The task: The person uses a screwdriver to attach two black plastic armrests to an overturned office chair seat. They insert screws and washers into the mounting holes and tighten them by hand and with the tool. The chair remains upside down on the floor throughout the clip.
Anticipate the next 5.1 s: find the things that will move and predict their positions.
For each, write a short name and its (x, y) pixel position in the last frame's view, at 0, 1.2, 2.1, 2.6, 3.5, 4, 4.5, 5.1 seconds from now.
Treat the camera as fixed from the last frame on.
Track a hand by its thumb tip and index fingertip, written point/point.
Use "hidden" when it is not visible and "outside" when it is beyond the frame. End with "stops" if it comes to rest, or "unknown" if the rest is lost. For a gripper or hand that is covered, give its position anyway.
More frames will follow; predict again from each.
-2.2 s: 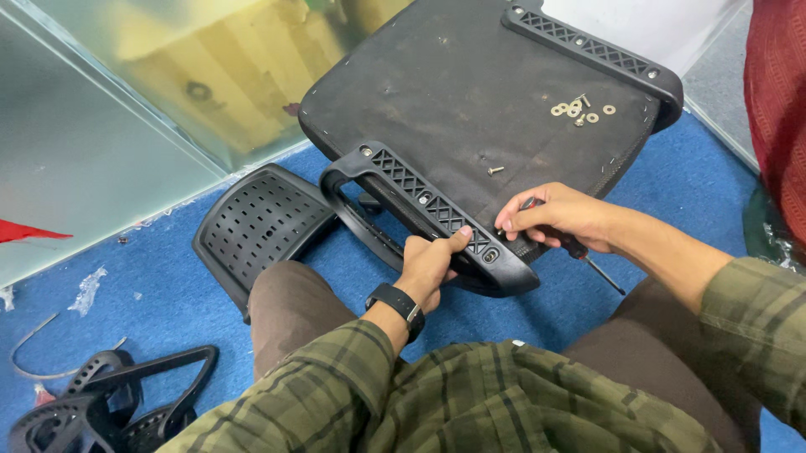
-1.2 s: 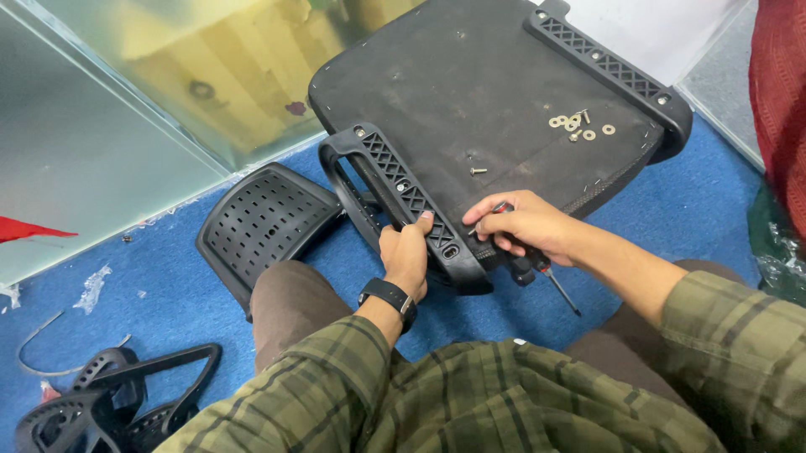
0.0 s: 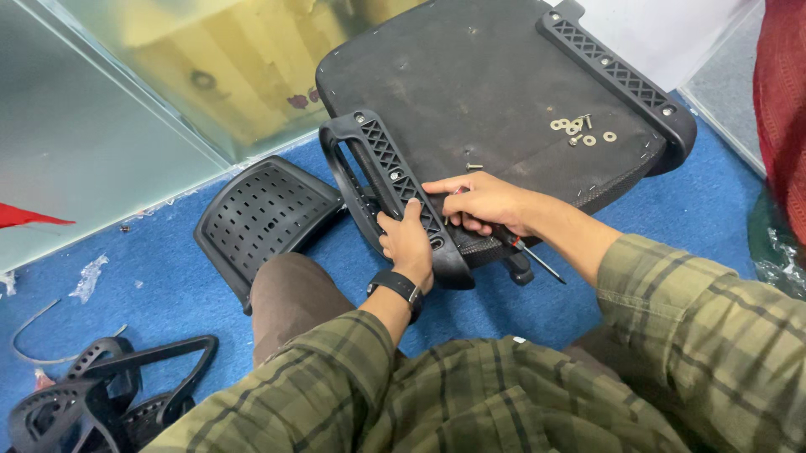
black and red screwdriver: (514, 240) (450, 224) (465, 184) (450, 178) (434, 196) (446, 190) (445, 188) (469, 165)
black chair seat with armrests: (494, 117) (487, 113) (475, 107) stops
left hand: (414, 203)/(388, 214) (425, 206)/(425, 213) (426, 206)/(424, 209) (428, 203)/(417, 207) (432, 204)/(431, 208) (432, 201)/(428, 205) (432, 198)/(422, 202) (431, 198)/(430, 205)
right hand: (449, 212)/(425, 188) (442, 236)/(439, 231) (454, 203)/(445, 175) (434, 176)/(431, 146) (419, 190)/(452, 159) (430, 185)/(471, 158) (426, 184)/(460, 155) (466, 133)/(488, 117)

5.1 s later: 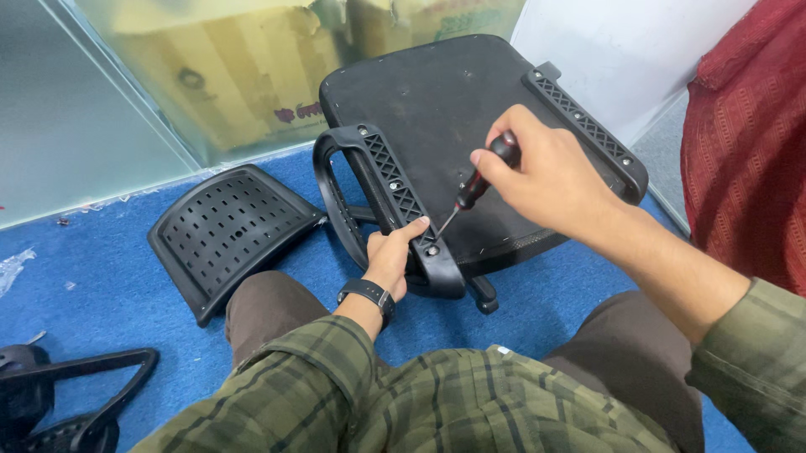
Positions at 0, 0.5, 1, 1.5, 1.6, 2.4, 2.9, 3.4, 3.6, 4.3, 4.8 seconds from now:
black and red screwdriver: (475, 187) (494, 203) (501, 216) (502, 232) (505, 231) (512, 198) (498, 201) (501, 204) (505, 200) (506, 199) (504, 174)
small silver screw: (432, 249) (436, 247) (427, 249) (439, 242) (442, 241) (463, 229) (456, 218) (460, 221) (463, 219) hidden hidden
left hand: (423, 220)/(419, 227) (425, 235)/(412, 238) (431, 253)/(419, 239) (430, 251)/(423, 244) (431, 249)/(420, 243) (465, 234)/(458, 228) (452, 211)/(455, 210) (461, 223)/(458, 218) (462, 221)/(462, 219) (454, 222)/(455, 212) (463, 221)/(474, 196)
right hand: (477, 158)/(497, 147) (502, 179)/(518, 172) (535, 180)/(537, 195) (535, 211)/(525, 229) (540, 210)/(529, 229) (493, 226)/(493, 220) (462, 217)/(456, 221) (465, 221)/(466, 224) (466, 222)/(470, 221) (485, 225)/(488, 227) (510, 188)/(509, 182)

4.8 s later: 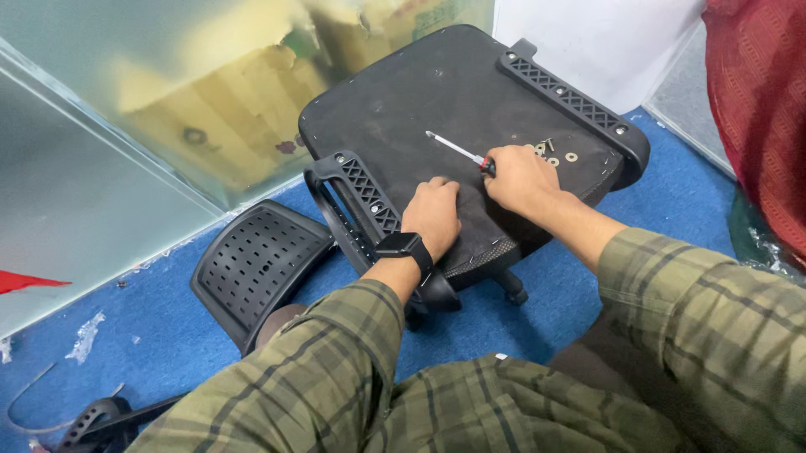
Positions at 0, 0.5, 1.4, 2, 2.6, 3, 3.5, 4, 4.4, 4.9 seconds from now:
black and red screwdriver: (481, 162) (539, 152) (527, 159) (513, 190) (526, 142) (544, 131) (555, 132) (562, 133) (560, 159) (601, 149)
black chair seat with armrests: (456, 143) (461, 151) (446, 154) (436, 149) (446, 149) (446, 153) (441, 156) (444, 153) (427, 159) (413, 157)
left hand: (451, 214)/(457, 188) (459, 198)/(456, 188) (465, 206)/(451, 181) (470, 217)/(453, 183) (468, 221)/(450, 181) (466, 224)/(451, 183) (462, 223)/(452, 190) (462, 221)/(452, 196) (475, 216)/(440, 190) (485, 211)/(451, 176)
right hand: (489, 175)/(489, 169) (549, 172)/(554, 160) (535, 182)/(534, 173) (517, 211)/(527, 196) (531, 163)/(548, 151) (535, 157)/(541, 148) (544, 150)/(545, 148) (545, 148)/(544, 149) (544, 172)/(542, 174) (585, 164)/(580, 174)

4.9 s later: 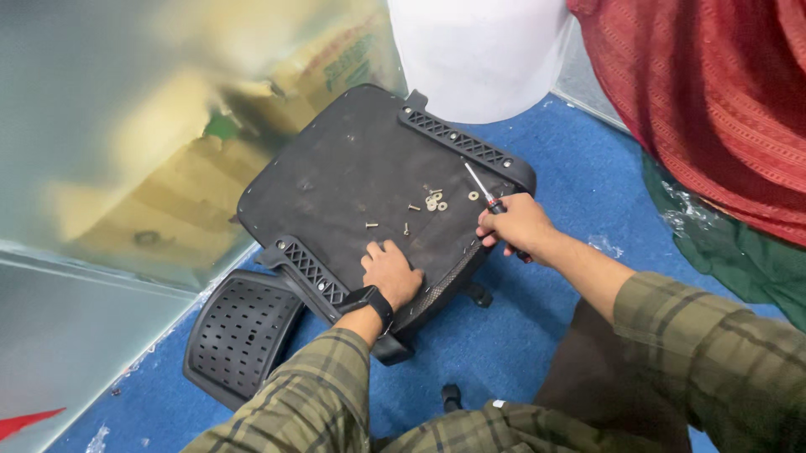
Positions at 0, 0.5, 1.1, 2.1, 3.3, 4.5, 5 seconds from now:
black and red screwdriver: (494, 204) (658, 190) (768, 166) outside (732, 183) (716, 166) (725, 187)
black chair seat with armrests: (371, 204) (359, 229) (313, 242) (313, 242) hidden hidden hidden
large clear plastic bag: (683, 209) (683, 209) (683, 209) (683, 209) (683, 209) outside (803, 179)
green cloth: (730, 245) (730, 245) (730, 245) (730, 245) (730, 245) (730, 245) outside
left hand: (422, 273)/(389, 250) (514, 237)/(467, 217) (651, 158)/(597, 159) outside (740, 172)/(738, 172) (728, 171)/(723, 173) (707, 226)/(703, 230)
right hand: (484, 221)/(484, 226) (639, 157)/(634, 203) (763, 141)/(737, 175) outside (793, 168)/(775, 178) (769, 163)/(770, 150) outside/(804, 139)

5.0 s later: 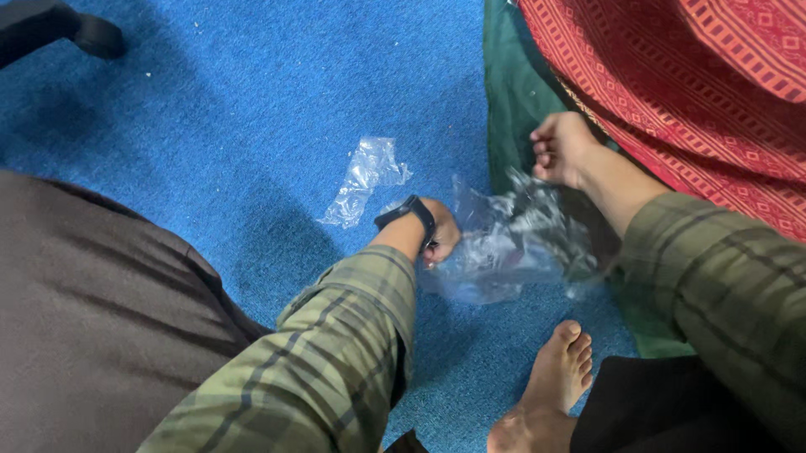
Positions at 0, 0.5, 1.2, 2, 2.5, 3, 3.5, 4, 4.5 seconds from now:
black and red screwdriver: (454, 204) (464, 231) (466, 209) (455, 198) (463, 197) (464, 199) (468, 197) (470, 237) (369, 208)
large clear plastic bag: (510, 239) (466, 311) stops
green cloth: (554, 157) (633, 216) (616, 270) (639, 252) (639, 276) (634, 242) (651, 238) (627, 233) (136, 101)
crumpled clear plastic wrapper: hidden hidden (465, 100) (380, 121) stops
left hand: (434, 258)/(431, 262) (438, 256)/(436, 260) (447, 222)/(440, 227) (441, 213)/(439, 217) (454, 214)/(453, 216) (454, 216)/(454, 211) (461, 220)/(459, 209) (463, 260)/(458, 239) (390, 222)/(385, 223)
right hand: (539, 129)/(535, 136) (508, 103)/(547, 88) (504, 151)/(545, 123) (619, 206)/(658, 177) (573, 138)/(590, 140) unknown

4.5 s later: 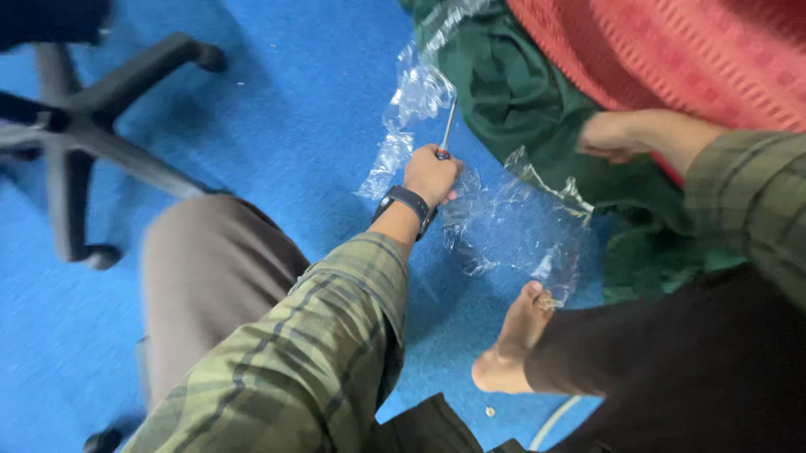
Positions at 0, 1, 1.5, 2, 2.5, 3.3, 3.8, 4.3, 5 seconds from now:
black and red screwdriver: (443, 150) (189, 114) outside outside outside outside outside outside outside
left hand: (462, 164)/(455, 166) (229, 116)/(222, 125) outside outside outside outside outside outside outside
right hand: (585, 154)/(598, 154) (243, 108)/(245, 116) outside/(5, 94) outside outside outside outside outside outside

